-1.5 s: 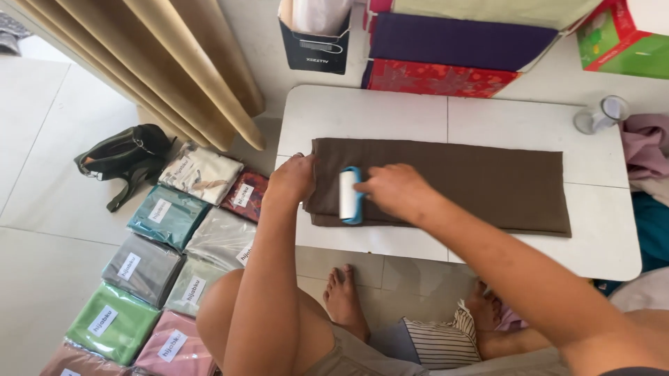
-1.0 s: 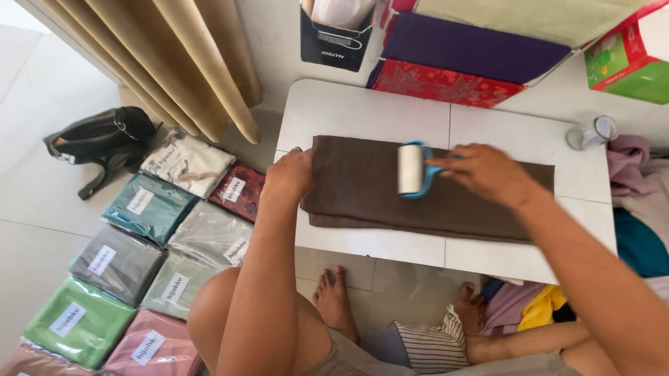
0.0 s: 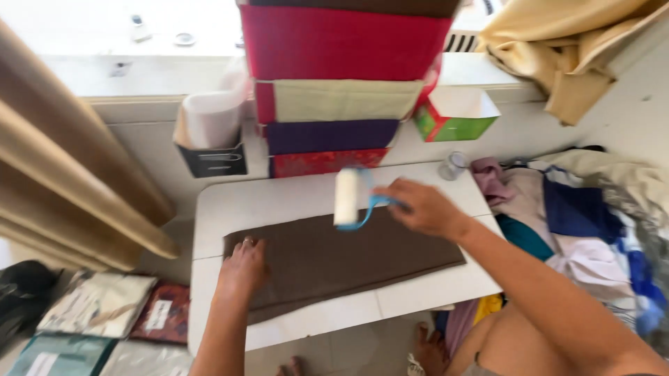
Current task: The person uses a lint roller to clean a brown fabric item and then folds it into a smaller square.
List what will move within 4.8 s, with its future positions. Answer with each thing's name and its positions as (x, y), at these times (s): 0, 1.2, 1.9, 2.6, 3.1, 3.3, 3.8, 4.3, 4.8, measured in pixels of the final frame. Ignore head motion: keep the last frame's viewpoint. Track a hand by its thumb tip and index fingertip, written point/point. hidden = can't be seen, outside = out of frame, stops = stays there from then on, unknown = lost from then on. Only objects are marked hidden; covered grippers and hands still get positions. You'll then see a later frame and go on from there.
brown folded fabric: (343, 261) (343, 261) (343, 261) (363, 247) (371, 240) (328, 250) (323, 252) (322, 255) (345, 249)
blue lint roller: (359, 198) (460, 117) stops
left hand: (261, 268)/(262, 248) (346, 267)/(321, 240) (395, 226)/(368, 204) (400, 216)/(372, 197) (361, 212)/(347, 208) (304, 204)/(316, 219) (287, 246)/(271, 223) (284, 263)/(257, 226) (348, 279)/(334, 245)
right hand: (394, 207)/(375, 191) (417, 248)/(415, 219) (441, 225)/(451, 219) (454, 228)/(465, 212) (439, 196)/(442, 169) (337, 223)/(339, 191) (347, 239)/(357, 219) (342, 253)/(346, 227) (372, 253)/(368, 231)

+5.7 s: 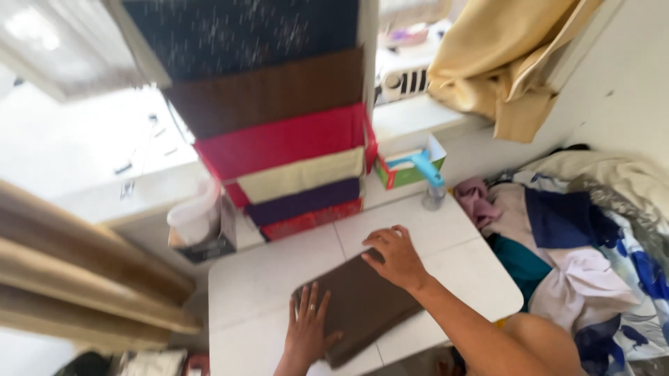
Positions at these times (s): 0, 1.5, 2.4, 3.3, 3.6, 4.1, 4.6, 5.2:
blue lint roller: (420, 164) (404, 290) (370, 311) (397, 300) (361, 323) (333, 340) (353, 312) (336, 301)
left hand: (342, 337)/(325, 293) (336, 348)/(320, 301) (338, 352)/(319, 301) (337, 354)/(318, 302) (315, 328)/(311, 305) (303, 324)/(309, 307) (310, 327)/(307, 306) (307, 326)/(301, 304)
right hand: (369, 259)/(369, 246) (411, 287)/(409, 278) (390, 308)/(373, 298) (416, 295)/(395, 290) (386, 318)/(366, 312) (355, 334)/(335, 328) (376, 308)/(357, 302) (357, 295)/(339, 290)

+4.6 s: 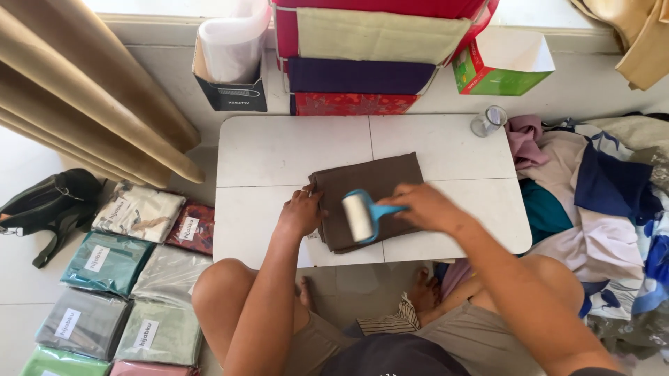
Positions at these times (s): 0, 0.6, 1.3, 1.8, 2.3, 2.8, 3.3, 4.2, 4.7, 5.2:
brown folded fabric: (370, 198) (370, 198) (370, 198) (370, 198) (370, 198) (370, 198) (370, 198) (377, 213) (369, 169) (375, 207)
blue lint roller: (366, 214) (349, 199) (404, 175) (329, 191) (423, 166) (464, 122) (512, 71) (522, 74) stops
left hand: (320, 215)/(320, 195) (316, 213)/(314, 191) (315, 209)/(317, 188) (306, 199)/(309, 172) (321, 214)/(326, 191) (334, 205)/(332, 177) (335, 195)/(329, 180) (328, 199)/(332, 186) (334, 210)/(335, 204) (338, 232)/(336, 200)
right hand: (400, 217)/(382, 205) (379, 199)/(362, 189) (430, 172)/(413, 164) (357, 185)/(336, 176) (451, 164)/(433, 152) (504, 160)/(511, 125) (536, 77)/(571, 44) (414, 184)/(403, 169) (430, 196)/(421, 187) (417, 214)/(400, 186)

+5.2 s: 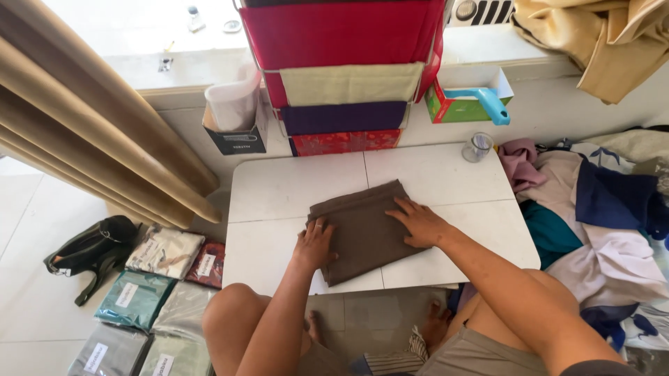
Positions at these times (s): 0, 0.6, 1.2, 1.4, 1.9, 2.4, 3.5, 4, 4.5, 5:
blue lint roller: (484, 99) (478, 105) (414, 221) (410, 227) (395, 191) (404, 219) (405, 233) (388, 239) (349, 247) (374, 215)
left hand: (335, 257)/(332, 227) (337, 246)/(338, 220) (331, 264)/(326, 231) (329, 267)/(325, 232) (334, 264)/(326, 230) (329, 266)/(326, 228) (330, 270)/(324, 226) (328, 269)/(323, 228) (311, 240)/(315, 223) (313, 248)/(310, 230)
right hand: (407, 235)/(389, 210) (479, 101)/(523, 81) (432, 219)/(431, 206) (424, 227)/(422, 214) (409, 201)/(407, 191) (418, 211)/(415, 201) (427, 231)/(413, 223) (406, 236)/(393, 229) (367, 245)/(354, 238) (389, 211)/(377, 207)

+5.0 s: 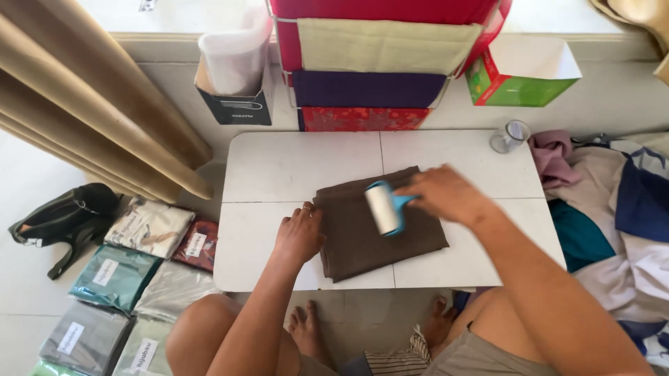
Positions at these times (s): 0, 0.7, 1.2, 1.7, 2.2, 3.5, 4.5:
blue lint roller: (390, 207) (341, 211) (393, 193) (422, 206) (412, 183) (433, 230) (405, 189)
left hand: (320, 239)/(317, 218) (308, 223)/(312, 201) (330, 233)/(326, 206) (339, 239)/(336, 217) (336, 252)/(334, 218) (336, 263)/(335, 213) (318, 230)/(324, 212)
right hand: (411, 207)/(397, 200) (361, 207)/(351, 201) (415, 187)/(402, 183) (438, 209)/(438, 203) (427, 193)/(427, 187) (455, 228)/(438, 221) (426, 185)/(412, 178)

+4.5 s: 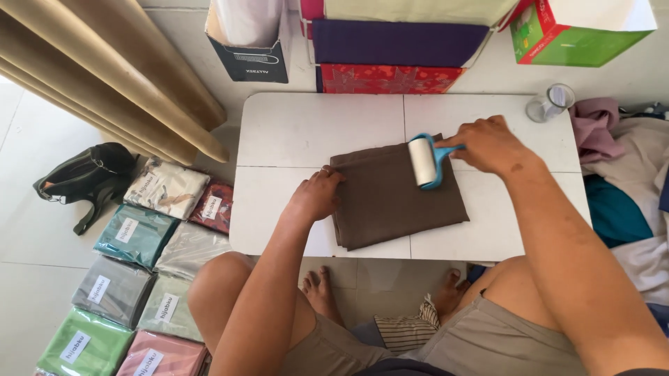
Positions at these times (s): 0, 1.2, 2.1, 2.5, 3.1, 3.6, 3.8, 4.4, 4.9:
blue lint roller: (430, 160) (471, 162) (616, 42) (616, 42) (616, 42) (616, 42) (616, 42) (616, 42) outside
left hand: (334, 200)/(341, 181) (338, 199)/(335, 190) (359, 190)/(358, 170) (354, 186)/(354, 154) (356, 174)/(364, 159) (363, 256)/(355, 237) (361, 215)/(362, 202) (369, 219)/(362, 195) (366, 222)/(364, 182)
right hand: (453, 156)/(438, 149) (504, 168)/(494, 149) (465, 159)/(467, 130) (425, 168)/(415, 143) (467, 166)/(460, 154) (459, 241)/(460, 224) (450, 204)/(451, 189) (507, 123)/(527, 82) (664, 40)/outside

